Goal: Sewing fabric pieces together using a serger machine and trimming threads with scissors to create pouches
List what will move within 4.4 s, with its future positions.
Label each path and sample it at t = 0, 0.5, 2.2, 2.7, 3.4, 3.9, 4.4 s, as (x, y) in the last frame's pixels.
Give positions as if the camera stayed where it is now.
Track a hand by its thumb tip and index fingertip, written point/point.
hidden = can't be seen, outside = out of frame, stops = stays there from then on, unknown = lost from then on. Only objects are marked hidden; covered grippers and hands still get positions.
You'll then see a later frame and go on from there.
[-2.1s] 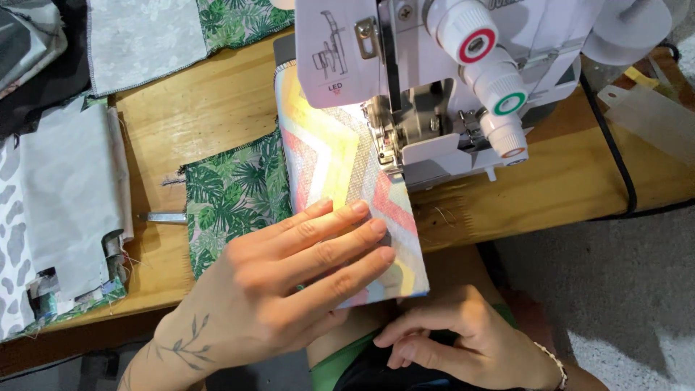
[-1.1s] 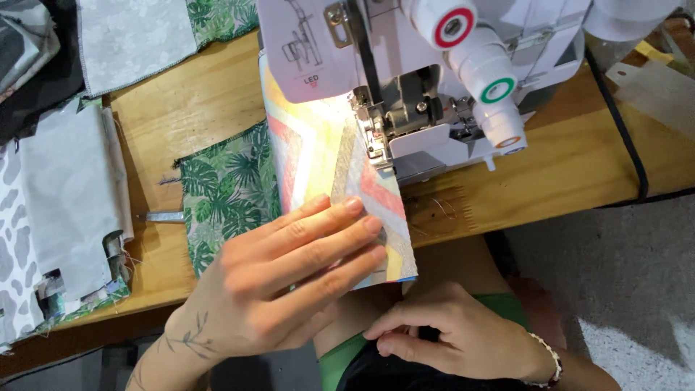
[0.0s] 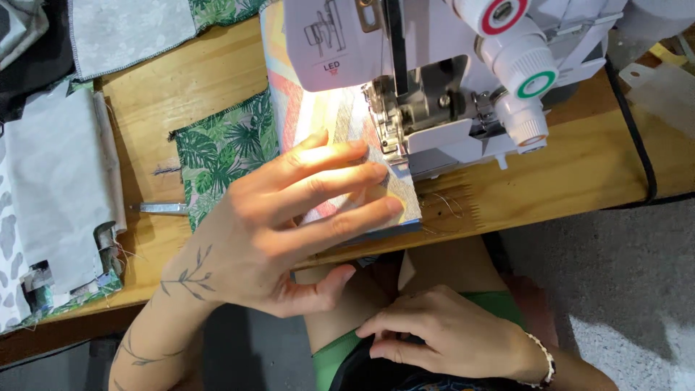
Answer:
chevron and leaf print fabric pouch: (293, 139) (285, 124) (293, 136) (283, 138) (274, 108) (261, 81) (242, 66)
left hand: (348, 266)/(393, 216) (368, 229)/(371, 175) (333, 211)/(376, 209) (333, 225)/(372, 220) (332, 191)/(371, 184) (322, 151)/(361, 151) (340, 131)/(361, 122)
right hand: (371, 354)/(361, 336) (443, 295)/(429, 287) unknown

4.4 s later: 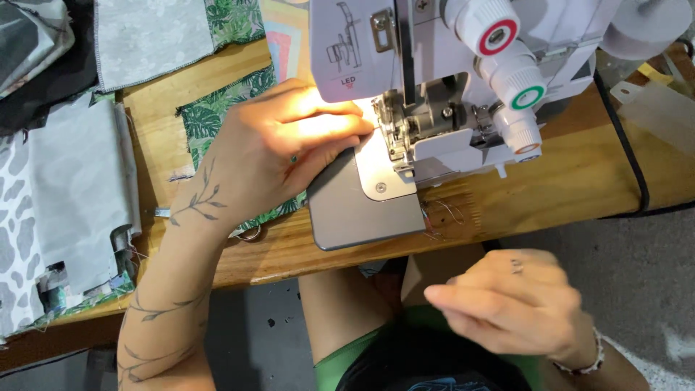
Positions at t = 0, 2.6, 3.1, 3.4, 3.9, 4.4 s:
chevron and leaf print fabric pouch: (266, 78) (290, 243) (290, 245) (322, 241) (328, 248) (333, 276)
left hand: (352, 137)/(371, 130) (373, 244)/(399, 207) (373, 242)/(400, 203) (383, 273)/(391, 221) (382, 262)/(402, 218) (372, 245)/(391, 214)

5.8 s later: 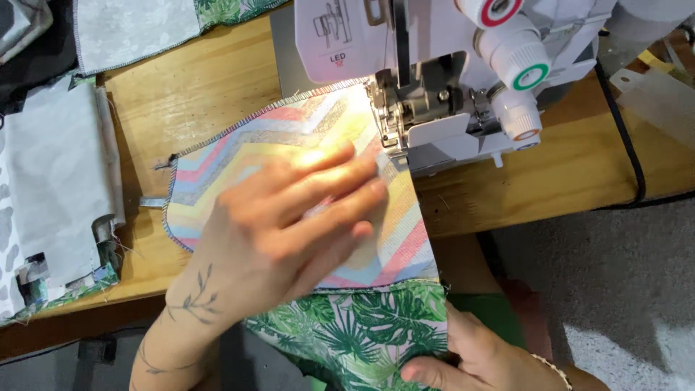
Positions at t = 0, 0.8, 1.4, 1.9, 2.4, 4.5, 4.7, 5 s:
chevron and leaf print fabric pouch: (331, 255) (323, 243) (325, 229) (327, 221) (319, 219) (295, 206) (300, 198) (311, 184)
left hand: (369, 223)/(382, 183) (367, 240)/(387, 198) (359, 205)/(378, 177) (360, 196)/(370, 164) (249, 171)/(221, 101) (159, 142)/(124, 119) (195, 152)/(81, 106) (402, 333)/(383, 229)
right hand: (408, 371)/(383, 307) (396, 374)/(362, 354) (399, 373)/(375, 352) (400, 374)/(379, 362) (397, 375)/(369, 357) unknown

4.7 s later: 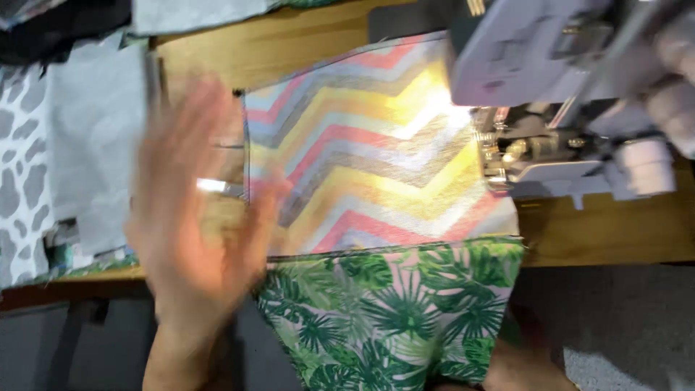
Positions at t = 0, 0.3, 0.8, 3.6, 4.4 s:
chevron and leaf print fabric pouch: (380, 220) (409, 213) (426, 201) (439, 213) (425, 213)
left hand: (278, 155)/(186, 95) outside/(482, 275) (479, 305)/(467, 260) (484, 271)/(489, 239) (569, 365)/(507, 276)

